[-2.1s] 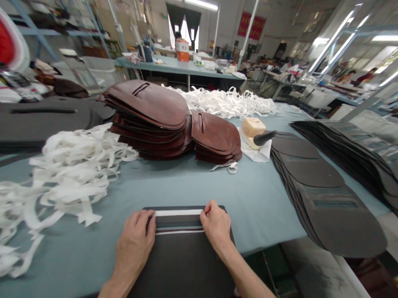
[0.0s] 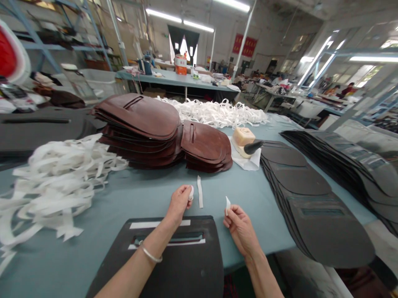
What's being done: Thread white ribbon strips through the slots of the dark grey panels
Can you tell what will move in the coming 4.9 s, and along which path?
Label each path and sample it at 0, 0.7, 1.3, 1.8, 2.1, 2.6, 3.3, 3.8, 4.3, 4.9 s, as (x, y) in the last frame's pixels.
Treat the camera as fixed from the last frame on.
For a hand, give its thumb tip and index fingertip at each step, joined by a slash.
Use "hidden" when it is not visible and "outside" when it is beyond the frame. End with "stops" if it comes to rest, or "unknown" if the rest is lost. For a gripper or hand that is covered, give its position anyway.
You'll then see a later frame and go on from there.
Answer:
short white ribbon strip: (228, 204) (214, 211) (204, 220) (198, 238) (194, 247) (184, 255) (190, 238) (194, 229) (195, 229) (185, 223)
curled white ribbon piece: (191, 193) (209, 182) stops
left hand: (193, 187)/(193, 191) (217, 205)/(217, 210) (206, 218)/(212, 221) (202, 241)/(204, 249) (198, 253)/(199, 263) (189, 241)/(189, 249) (181, 231)/(182, 226) (184, 228)/(186, 233) (191, 227)/(192, 232) (178, 234)/(184, 225)
right hand: (230, 209)/(230, 213) (215, 215)/(217, 223) (206, 223)/(209, 235) (199, 238)/(199, 236) (198, 249)/(198, 251) (196, 248)/(195, 253) (204, 234)/(203, 232) (209, 225)/(207, 225) (200, 229)/(198, 219) (195, 221)/(194, 227)

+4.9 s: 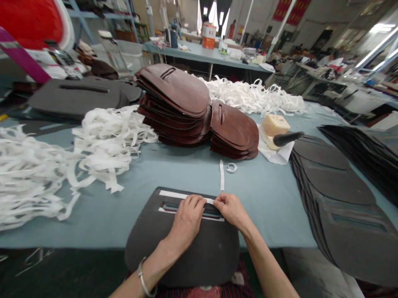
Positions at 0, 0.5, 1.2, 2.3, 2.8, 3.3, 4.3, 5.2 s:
short white ribbon strip: (210, 201) (206, 201) (206, 201) (221, 203) (223, 203) (208, 202) (216, 210) (216, 210)
left hand: (202, 209)/(208, 203) (200, 210)/(207, 203) (199, 211)/(208, 202) (198, 211)/(211, 201) (198, 212)/(211, 201) (159, 194)/(151, 183) (161, 199)/(169, 194) (158, 205)/(170, 195)
right hand: (218, 202)/(216, 207) (218, 201)/(217, 207) (216, 201)/(215, 206) (232, 204)/(235, 211) (234, 205)/(235, 209) (220, 197)/(220, 196) (174, 199)/(169, 197) (226, 209)/(224, 210)

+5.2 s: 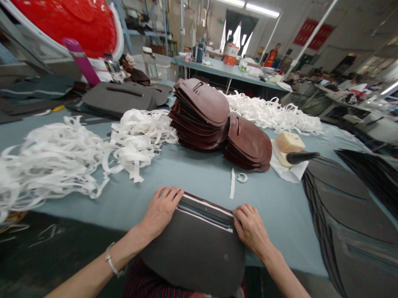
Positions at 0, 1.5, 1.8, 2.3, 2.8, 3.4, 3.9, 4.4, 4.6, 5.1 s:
left hand: (173, 200)/(184, 193) (194, 214)/(207, 202) (195, 214)/(202, 203) (206, 205)/(214, 204) (242, 221)/(241, 221) (240, 225)/(238, 221) unknown
right hand: (235, 215)/(232, 216) (239, 224)/(234, 216) (239, 225)/(235, 218) (252, 223)/(248, 220) (247, 223)/(245, 226) (241, 225)/(241, 228) unknown

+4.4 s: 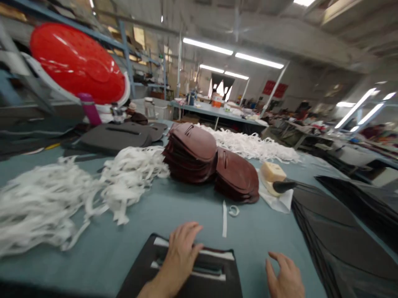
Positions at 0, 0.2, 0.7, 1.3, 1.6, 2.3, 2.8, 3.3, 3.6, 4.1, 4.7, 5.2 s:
dark grey slotted panel: (183, 280) (183, 280) (183, 280) (183, 280) outside (163, 271) (174, 269) (177, 254) (177, 248) (177, 248) (177, 248) (176, 253)
short white ribbon strip: (224, 255) (224, 255) (224, 255) (224, 255) (208, 245) (206, 247) hidden hidden hidden hidden hidden hidden
flat white ribbon piece: (225, 219) (225, 219) (225, 219) (225, 219) (225, 219) (227, 213) (241, 213) stops
long white ribbon strip: hidden hidden hidden hidden hidden hidden hidden hidden hidden (138, 231) (170, 253) (168, 248)
left hand: (198, 244)/(202, 229) (149, 237)/(153, 224) (149, 254)/(161, 244) (151, 261)/(163, 245) (155, 252)/(162, 233) (143, 251)/(152, 238) (172, 257)/(181, 231) (154, 235)/(158, 230) (50, 258)/(61, 236) (53, 243)/(64, 231) (164, 240)/(168, 237) (158, 238)/(155, 252)
right hand: (271, 263)/(269, 258) (206, 243)/(204, 237) (163, 253)/(160, 251) (225, 270)/(218, 263) (218, 251)/(218, 258) (215, 233)/(211, 226) (202, 243)/(199, 237) (163, 270)/(164, 274) (103, 247)/(91, 250) (140, 235)/(140, 241) (172, 244)/(173, 251) (203, 245)/(199, 243)

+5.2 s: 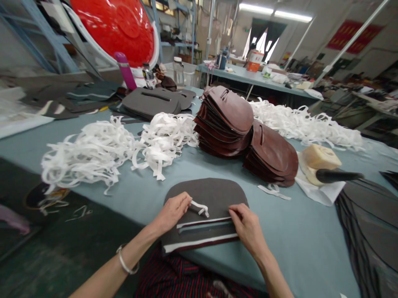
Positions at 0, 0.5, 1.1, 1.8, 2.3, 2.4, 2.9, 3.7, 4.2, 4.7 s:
long white ribbon strip: (199, 207) (200, 196) (204, 197) (205, 213) (205, 227) (200, 227) (191, 228) (197, 223) (210, 222) (197, 223)
left hand: (191, 198)/(188, 208) (187, 188)/(186, 196) (188, 188)/(187, 193) (219, 212)/(224, 215) (181, 219)/(180, 228) (177, 219)/(176, 225) (166, 216)/(167, 220) (168, 216)/(170, 216) (176, 238)/(185, 220) (182, 226)/(187, 210)
right hand: (231, 213)/(227, 210) (226, 214)/(222, 218) (219, 199)/(214, 201) (222, 219)/(217, 221) (232, 233)/(230, 237) (230, 234)/(232, 240) (229, 234)/(231, 240) (231, 233)/(231, 239) (234, 233)/(235, 240) (218, 227)/(210, 218)

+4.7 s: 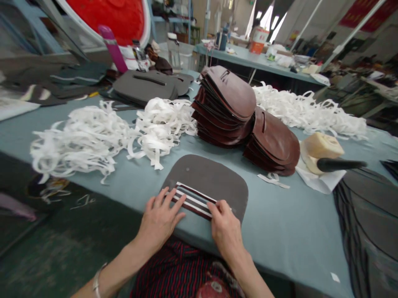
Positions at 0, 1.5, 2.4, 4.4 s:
dark grey slotted panel: (205, 190) (205, 190) (205, 190) (239, 204)
left hand: (182, 213)/(186, 198) (170, 199)/(175, 186) (172, 201)/(179, 193) (220, 213)/(220, 213)
right hand: (217, 214)/(210, 206) (182, 193)/(175, 192) (193, 207)/(187, 201) (311, 247)/(317, 235)

